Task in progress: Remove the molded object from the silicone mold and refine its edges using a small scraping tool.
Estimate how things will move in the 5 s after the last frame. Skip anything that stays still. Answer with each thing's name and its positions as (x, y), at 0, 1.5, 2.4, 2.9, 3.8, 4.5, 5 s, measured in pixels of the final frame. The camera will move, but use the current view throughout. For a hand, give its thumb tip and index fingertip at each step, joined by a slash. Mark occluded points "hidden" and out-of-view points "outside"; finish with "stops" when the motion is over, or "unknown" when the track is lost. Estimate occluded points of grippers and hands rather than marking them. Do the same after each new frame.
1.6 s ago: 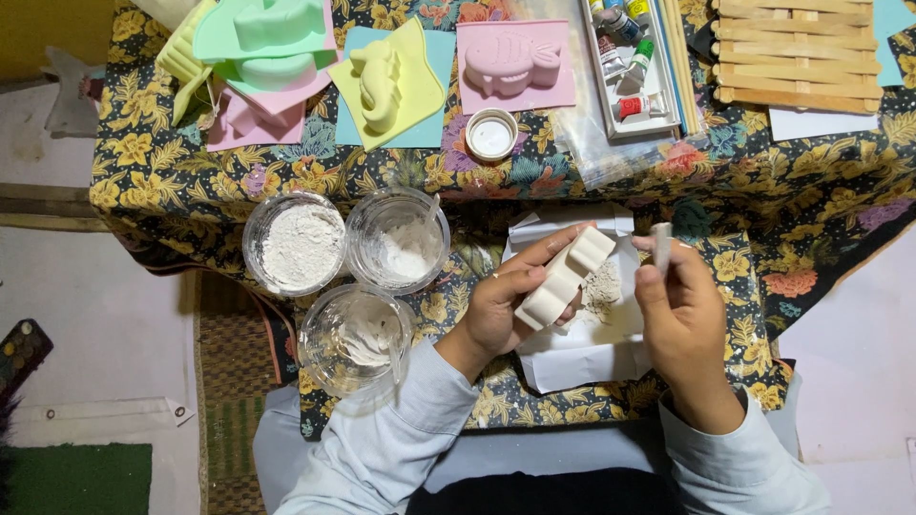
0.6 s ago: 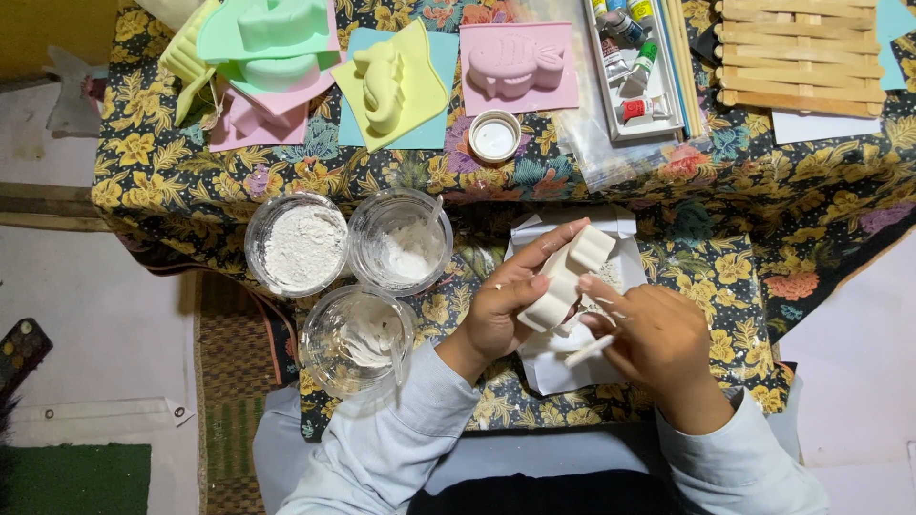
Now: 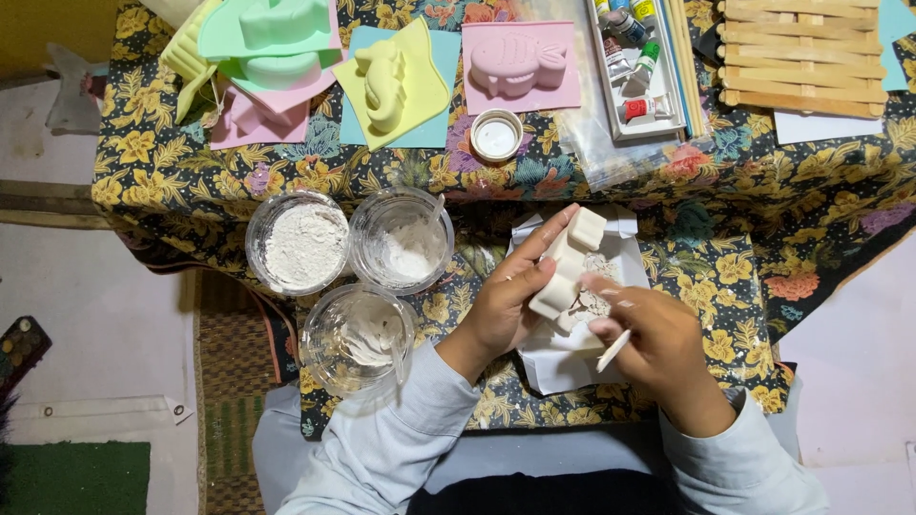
white plaster dolphin figure: (567, 266) (558, 260) (561, 271) (560, 273) (562, 274) (575, 263) (587, 279)
wooden craft stick: (615, 348) (620, 267) (608, 273) (610, 269) (637, 256) (646, 256) (635, 263)
left hand: (552, 263)/(574, 208) (540, 268)/(565, 210) (525, 253)/(580, 216) (526, 256)/(581, 222) (532, 269)/(580, 225) (574, 304)/(561, 221) (595, 335)/(570, 238)
right hand: (585, 324)/(587, 274) (634, 274)/(635, 264) (627, 286)/(629, 270) (639, 280)/(636, 267) (650, 269)/(648, 256) (660, 268)/(663, 253) (655, 269)/(649, 247)

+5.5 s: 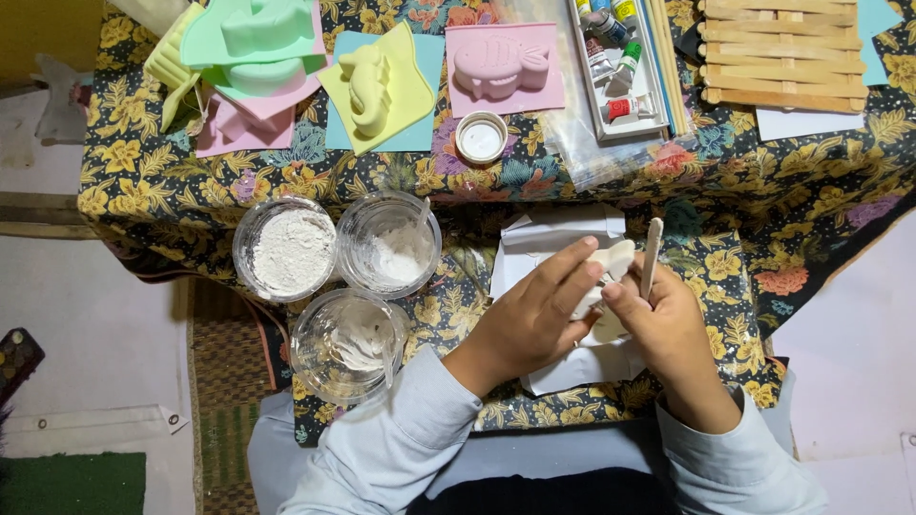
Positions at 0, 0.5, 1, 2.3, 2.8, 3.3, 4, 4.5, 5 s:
white plaster dolphin figure: (601, 275) (629, 273) (585, 285) (547, 249) (550, 252) (554, 270) (553, 275) (546, 270) (546, 274)
wooden craft stick: (650, 262) (723, 273) (695, 291) (683, 285) (683, 285) (683, 285) (683, 285) hidden hidden
green sandpaper piece: hidden hidden hidden hidden hidden hidden (644, 247) (606, 256) (635, 263)
left hand: (599, 307)/(602, 263) (605, 341)/(563, 234) (577, 312)/(548, 234) (522, 222)/(560, 211) (521, 226)/(569, 216) (524, 224)/(598, 251) (527, 231)/(599, 238) (520, 238)/(576, 241) (520, 233)/(574, 240)
right hand: (604, 279)/(602, 283) (662, 270)/(643, 285) (639, 294)/(629, 257) outside unknown

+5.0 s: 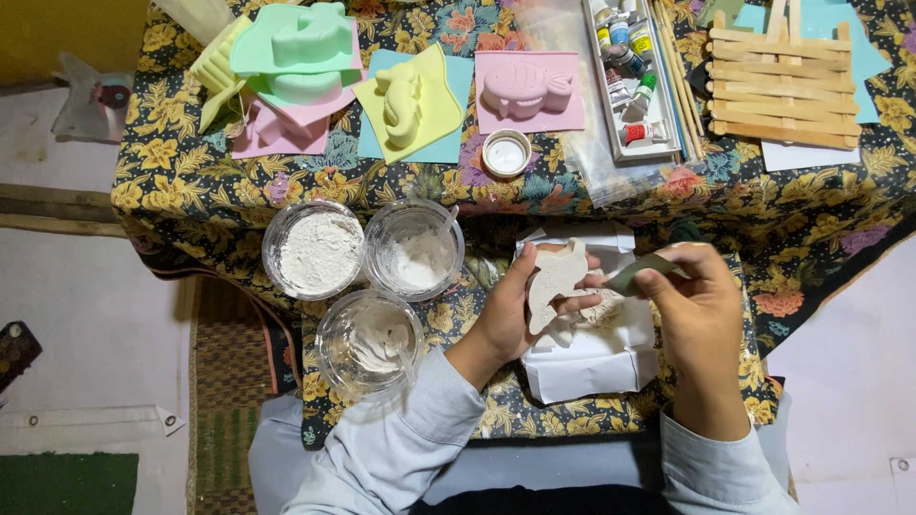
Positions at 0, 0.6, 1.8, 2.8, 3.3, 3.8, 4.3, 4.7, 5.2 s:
white plaster dolphin figure: (554, 282) (563, 296) (572, 308) (568, 301) (568, 299) (567, 300) (563, 297) (569, 306) (568, 305)
green sandpaper piece: (640, 273) (646, 294) (632, 288) (620, 282) (616, 295) (643, 283) (658, 290) (614, 300) (630, 296)
left hand: (531, 241)/(582, 251) (565, 264)/(579, 273) (577, 285)/(598, 284) (575, 278)/(591, 277) (572, 276)/(592, 279) (571, 274)/(597, 290) (559, 262)/(600, 290) (567, 275)/(587, 277) (571, 277)/(583, 276)
right hand: (640, 271)/(652, 256) (646, 295)/(658, 270) (630, 288)/(647, 282) (618, 280)/(639, 278) (617, 288)/(635, 283) (643, 277)/(661, 274) (662, 282)/(676, 273) (617, 290)/(637, 287) (629, 284)/(646, 280)

